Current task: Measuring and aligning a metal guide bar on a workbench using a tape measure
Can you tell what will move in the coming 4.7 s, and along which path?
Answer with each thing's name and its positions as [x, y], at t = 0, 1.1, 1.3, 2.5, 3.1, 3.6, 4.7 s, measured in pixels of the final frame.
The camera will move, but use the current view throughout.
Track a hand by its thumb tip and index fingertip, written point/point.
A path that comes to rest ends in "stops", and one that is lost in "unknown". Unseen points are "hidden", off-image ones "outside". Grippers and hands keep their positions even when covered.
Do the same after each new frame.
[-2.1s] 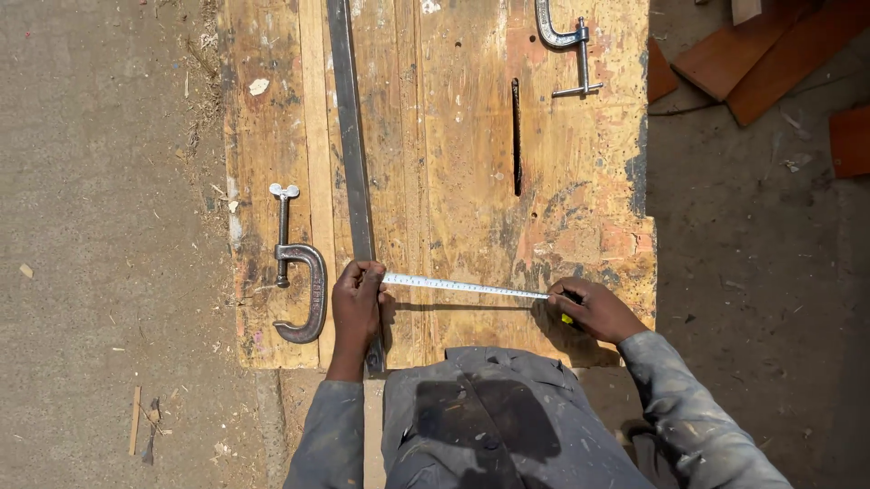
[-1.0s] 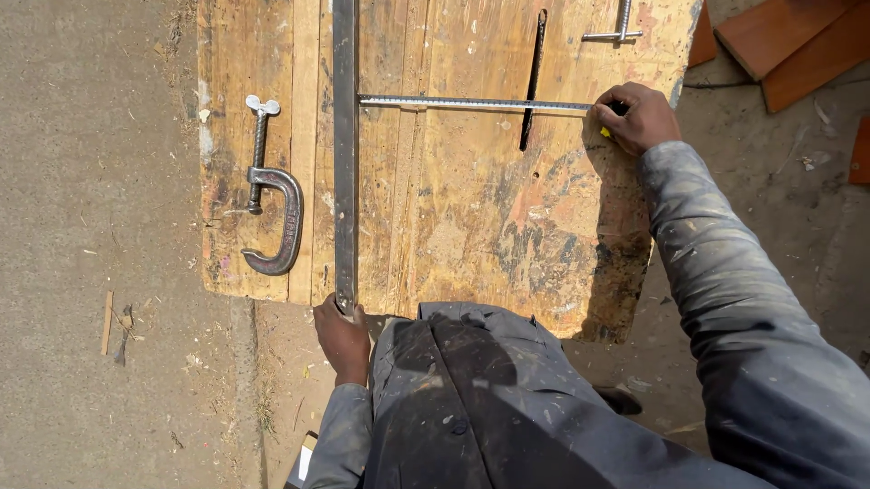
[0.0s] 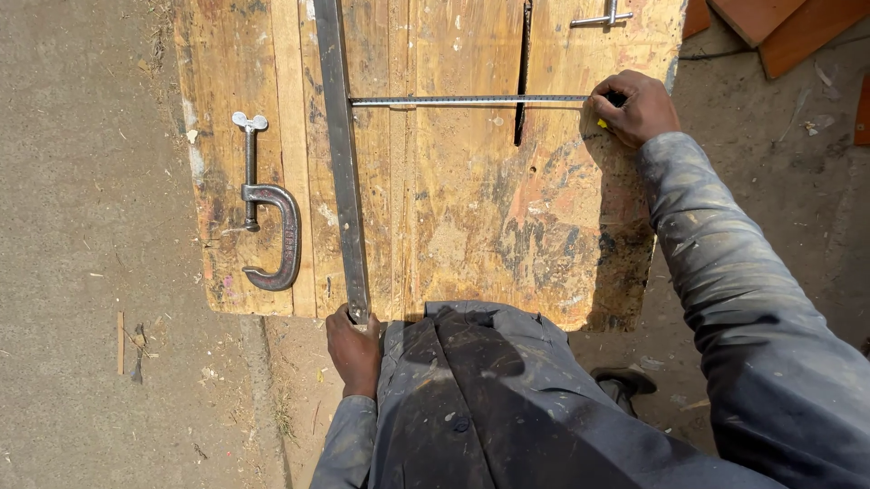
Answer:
black and yellow tape measure: [610, 110] [597, 121] [510, 140] [338, 77] [361, 98] [461, 273] [593, 221]
long dark metal guide bar: [341, 143] [336, 145] [337, 141] [344, 124] [339, 109] [342, 112] [333, 99]
left hand: [372, 316]/[347, 306] [361, 317]/[337, 305] [361, 314]/[337, 304] [359, 315]/[335, 304] [360, 316]/[341, 313] [370, 318]/[338, 301] [295, 290]/[291, 291]
right hand: [595, 98]/[599, 97] [578, 98]/[576, 99] [484, 107]/[481, 112] [306, 57]/[349, 24] [318, 68]/[348, 75] [435, 265]/[438, 263] [573, 209]/[576, 211]

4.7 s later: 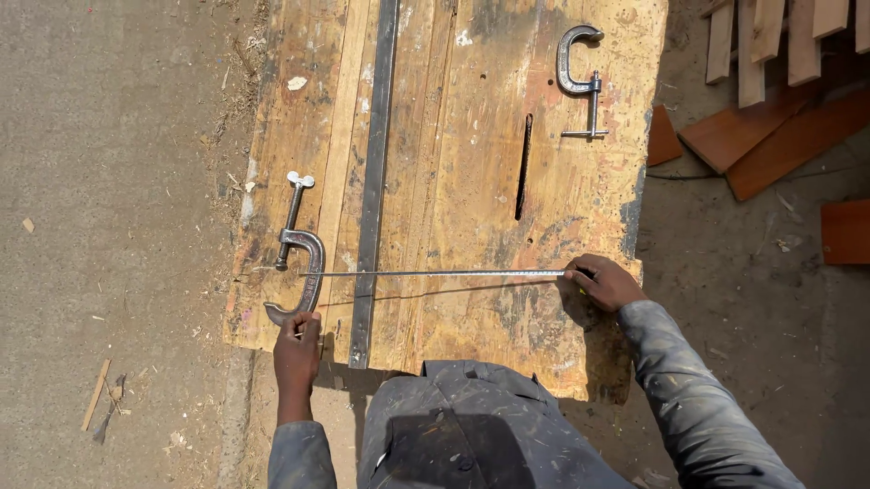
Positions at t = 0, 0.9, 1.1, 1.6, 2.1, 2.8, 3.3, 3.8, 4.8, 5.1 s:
black and yellow tape measure: [585, 281] [647, 225] [646, 224] [617, 202] [619, 199] [619, 192] stops
left hand: [314, 316]/[310, 320] [371, 358]/[350, 345] [371, 354]/[351, 343] [374, 357]/[352, 343] [372, 357]/[350, 344] [371, 361]/[347, 347] [370, 363]/[346, 350] [373, 359]/[353, 347] stops
right hand: [568, 269]/[570, 273] [633, 209]/[636, 215] [631, 209]/[634, 212] [607, 191]/[606, 196] [608, 186]/[608, 191] [605, 181]/[606, 184] [604, 181]/[606, 182] [609, 179]/[611, 183] stops

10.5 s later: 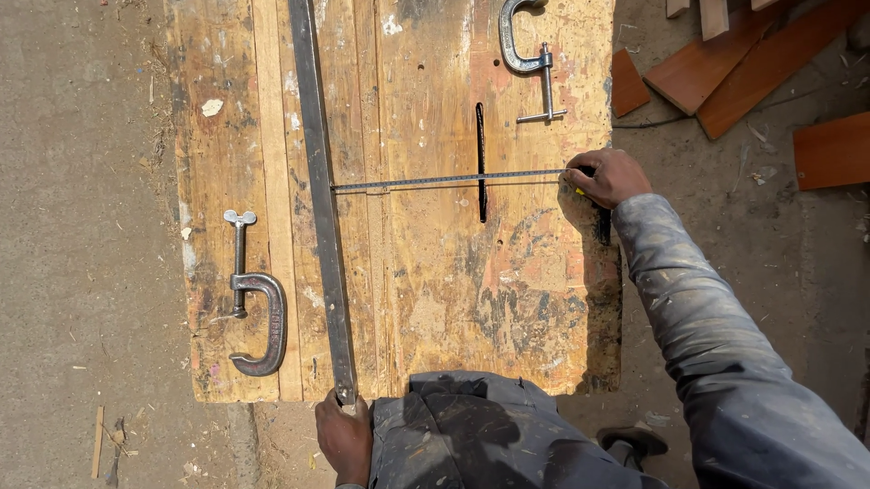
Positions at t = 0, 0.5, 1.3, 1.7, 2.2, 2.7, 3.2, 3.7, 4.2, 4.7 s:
black and yellow tape measure: [586, 179] [586, 179] [587, 180] [587, 179] [588, 180] [588, 179] [589, 179] [589, 179] [592, 173] [587, 131]
long dark metal guide bar: [321, 193] [322, 196] [321, 207] stops
right hand: [571, 170]/[572, 169] [571, 169]/[572, 169] [571, 168]/[571, 170] [570, 168]/[572, 170] [572, 170]/[573, 171] [572, 169]/[573, 170] [572, 169]/[572, 170] [571, 169]/[572, 170] [573, 163]/[573, 165] [570, 118]/[571, 121]

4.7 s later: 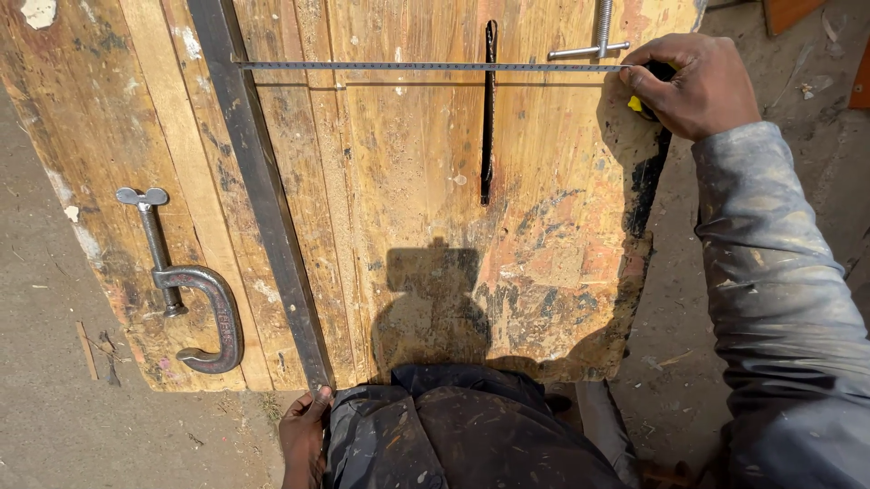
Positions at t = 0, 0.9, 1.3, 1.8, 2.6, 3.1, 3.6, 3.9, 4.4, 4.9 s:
black and yellow tape measure: [651, 92] [653, 80] [655, 80] [629, 159] [251, 110] [256, 102] [257, 109] [328, 218] [416, 425] [443, 437]
long dark metal guide bar: [260, 163] [258, 165] [256, 165] [269, 183] [277, 166] [283, 158] [280, 162] [269, 163] [264, 205] [264, 205]
left hand: [327, 388]/[317, 392] [324, 390]/[317, 392] [329, 386]/[306, 395] [341, 389]/[309, 376] [332, 392]/[304, 374] [338, 385]/[306, 370] [331, 394]/[301, 377] [329, 387]/[301, 376] [397, 417]/[394, 399] [397, 408]/[382, 399]
right hand: [630, 68]/[629, 70] [627, 56]/[629, 55] [629, 56]/[633, 54] [599, 120]/[599, 131] [173, 78]/[257, 79] [190, 70]/[257, 78] [191, 69]/[257, 88] [281, 188]/[317, 200] [392, 476]/[382, 404] [424, 480]/[407, 424]

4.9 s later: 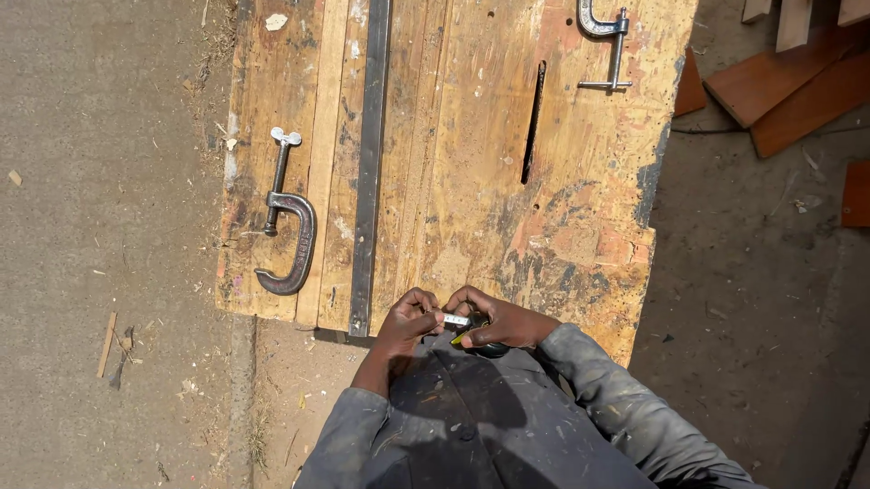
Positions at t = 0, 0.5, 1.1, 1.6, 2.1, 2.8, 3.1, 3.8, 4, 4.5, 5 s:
black and yellow tape measure: [476, 334] [582, 318] [677, 236] [651, 184] [604, 168] [605, 161] stops
left hand: [438, 312]/[426, 308] [267, 285]/[271, 285] [357, 318]/[348, 316] [373, 324]/[353, 316] [376, 323]/[352, 313] stops
right hand: [461, 343]/[449, 312] [550, 299]/[542, 304] [652, 211]/[653, 211] [634, 162]/[640, 168] [592, 155]/[592, 148] [593, 146]/[589, 142] stops

